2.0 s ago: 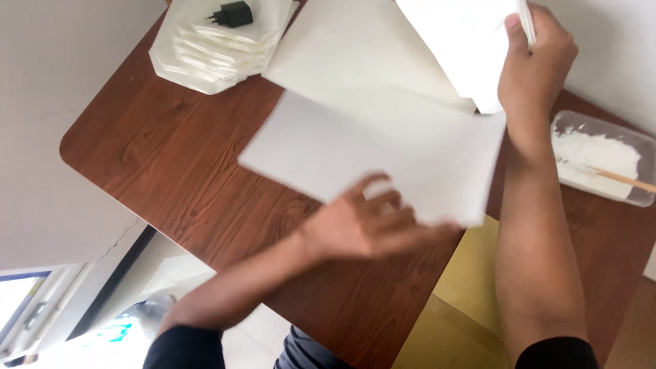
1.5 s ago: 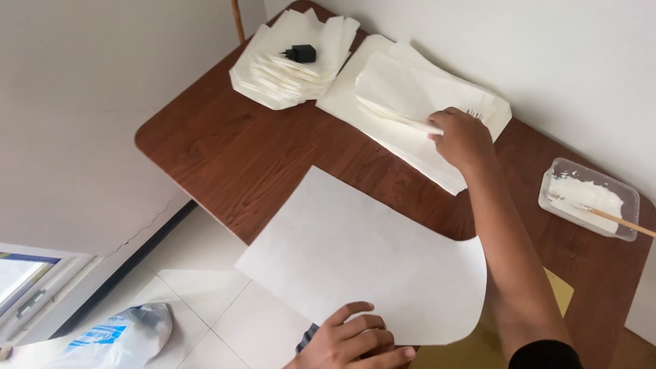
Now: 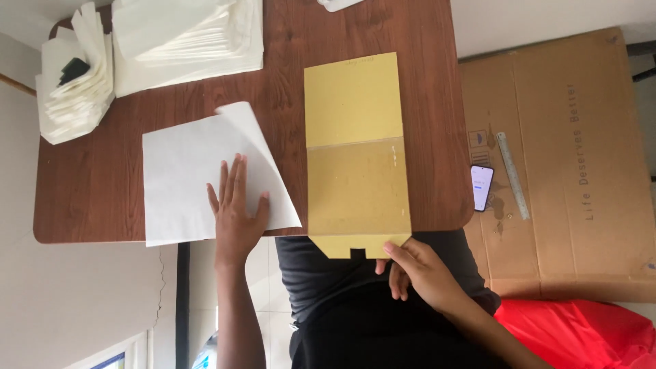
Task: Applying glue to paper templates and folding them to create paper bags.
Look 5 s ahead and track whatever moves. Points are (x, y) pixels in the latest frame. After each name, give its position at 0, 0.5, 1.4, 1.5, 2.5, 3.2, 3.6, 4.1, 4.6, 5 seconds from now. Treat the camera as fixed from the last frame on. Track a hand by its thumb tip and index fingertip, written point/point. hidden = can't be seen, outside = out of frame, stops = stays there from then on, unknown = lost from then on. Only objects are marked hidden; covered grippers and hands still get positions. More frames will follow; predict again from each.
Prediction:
white paper sheet: (213, 179) (287, 169) (296, 164) (302, 161) (332, 170) (340, 171) (342, 172) stops
yellow cardboard template: (357, 156) (549, 74) (372, 91) (393, 80) (291, 113) (362, 106) (353, 111) (353, 110) stops
left hand: (261, 196)/(243, 159) (366, 192)/(339, 159) (251, 179)/(250, 180) (263, 180)/(257, 178) (253, 186)/(254, 168) (264, 190)/(254, 173) (263, 192)/(252, 164) (263, 193)/(253, 159) (259, 188)/(262, 162) (269, 194)/(265, 163)
right hand: (386, 243)/(379, 266) (526, 252)/(510, 288) (395, 192)/(389, 223) (408, 189)/(400, 221) (343, 195)/(332, 229) (385, 201)/(405, 214) (376, 203)/(386, 174) (407, 183)/(390, 168) (393, 192)/(392, 164) (389, 196)/(396, 168)

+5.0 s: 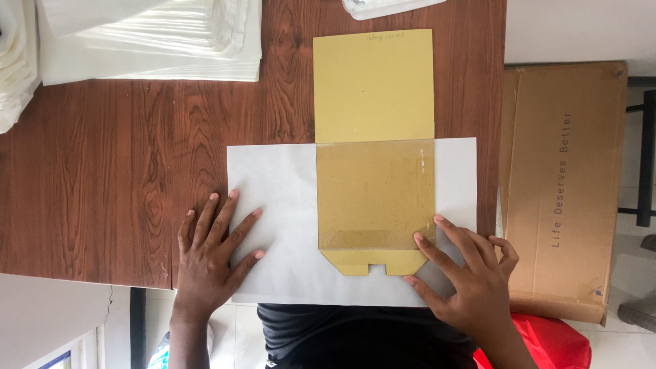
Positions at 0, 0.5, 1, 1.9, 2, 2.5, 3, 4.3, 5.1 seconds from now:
white paper sheet: (354, 223) (354, 223) (354, 223) (354, 223) (354, 223) (353, 229) (391, 240) (363, 239) (364, 236)
yellow cardboard template: (375, 153) (375, 152) (377, 154) (377, 154) (377, 154) (377, 154) (377, 154) (377, 154) (366, 140)
left hand: (262, 252)/(257, 212) (261, 249)/(253, 211) (262, 254)/(250, 210) (242, 257)/(218, 216) (222, 269)/(198, 271) (244, 305)/(244, 338) (404, 326)/(392, 333) (324, 197)/(325, 170) (337, 230)/(326, 180)
right hand: (406, 272)/(418, 242) (407, 269)/(417, 241) (432, 248)/(446, 211) (378, 231)/(373, 176) (378, 229)/(374, 176) (378, 231)/(375, 175) (388, 233)/(393, 171) (391, 221)/(386, 192) (327, 63)/(344, 28)

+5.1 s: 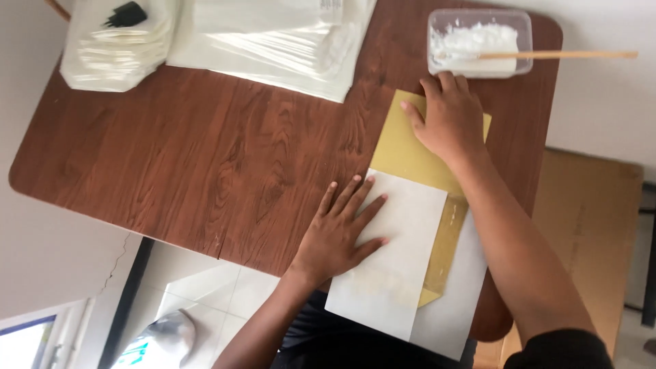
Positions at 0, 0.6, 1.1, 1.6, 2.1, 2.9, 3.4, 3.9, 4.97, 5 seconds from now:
white paper sheet: (400, 258) (401, 260) (402, 259) (404, 260) (406, 262) (409, 260) (408, 260) (410, 262) (415, 248) (415, 245)
left hand: (388, 242)/(386, 197) (391, 243)/(394, 198) (397, 247)/(395, 197) (399, 250)/(397, 198) (402, 253)/(398, 199) (405, 253)/(400, 197) (404, 253)/(401, 198) (406, 255)/(407, 202) (374, 249)/(391, 195) (375, 248)/(391, 193)
right hand: (406, 106)/(425, 84) (399, 97)/(435, 101) (403, 93)/(439, 93) (396, 99)/(429, 98) (392, 105)/(422, 99) (398, 95)/(430, 90) (396, 98)/(425, 94) (398, 104)/(421, 87) (430, 265)/(424, 224) (431, 262)/(425, 221)

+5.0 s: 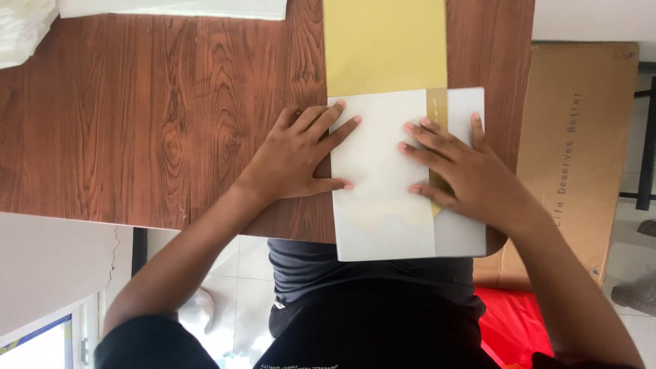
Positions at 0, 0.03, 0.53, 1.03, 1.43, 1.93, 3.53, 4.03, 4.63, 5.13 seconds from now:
wooden glue brush: hidden hidden hidden hidden hidden hidden outside outside (640, 21) (601, 212)
left hand: (351, 184)/(357, 119) (352, 183)/(357, 117) (354, 192)/(353, 113) (351, 187)/(353, 114) (354, 193)/(353, 113) (354, 187)/(359, 112) (382, 143)/(390, 91) (379, 142)/(382, 94) (381, 146)/(387, 101) (376, 150)/(383, 101)
right hand: (413, 189)/(401, 145) (414, 185)/(401, 141) (414, 182)/(396, 142) (378, 282)/(338, 221) (391, 307)/(348, 248) (415, 170)/(407, 130) outside unknown

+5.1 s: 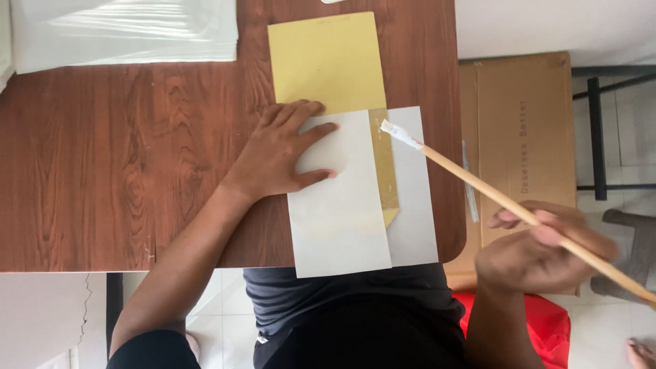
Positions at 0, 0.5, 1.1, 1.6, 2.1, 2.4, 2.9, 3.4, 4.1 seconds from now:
wooden glue brush: (518, 210) (458, 184) (443, 194) (437, 212) (464, 204) (440, 190) (439, 189) (456, 200) (453, 201)
left hand: (334, 173)/(334, 127) (334, 172)/(338, 125) (336, 174)/(335, 125) (338, 180)/(336, 125) (347, 191)/(336, 124) (345, 188)/(340, 125) (345, 188)/(340, 125) (346, 188)/(348, 124) (346, 191)/(345, 129)
right hand: (554, 231)/(558, 220) (470, 193)/(476, 190) (454, 204)/(457, 193) (447, 221)/(445, 211) (480, 217)/(479, 205) (450, 209)/(448, 194) (448, 206)/(446, 192) (473, 218)/(468, 204) (461, 214)/(454, 199)

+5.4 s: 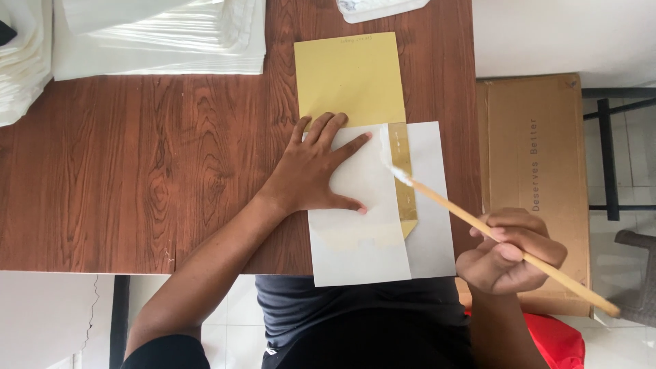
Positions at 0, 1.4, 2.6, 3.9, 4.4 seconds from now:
wooden glue brush: (504, 241) (503, 245) (511, 245) (496, 241) (512, 281)
right hand: (516, 246)/(506, 234) (509, 250)/(503, 236) (512, 241)/(512, 232) (485, 232)/(476, 222) (478, 266)/(466, 249)

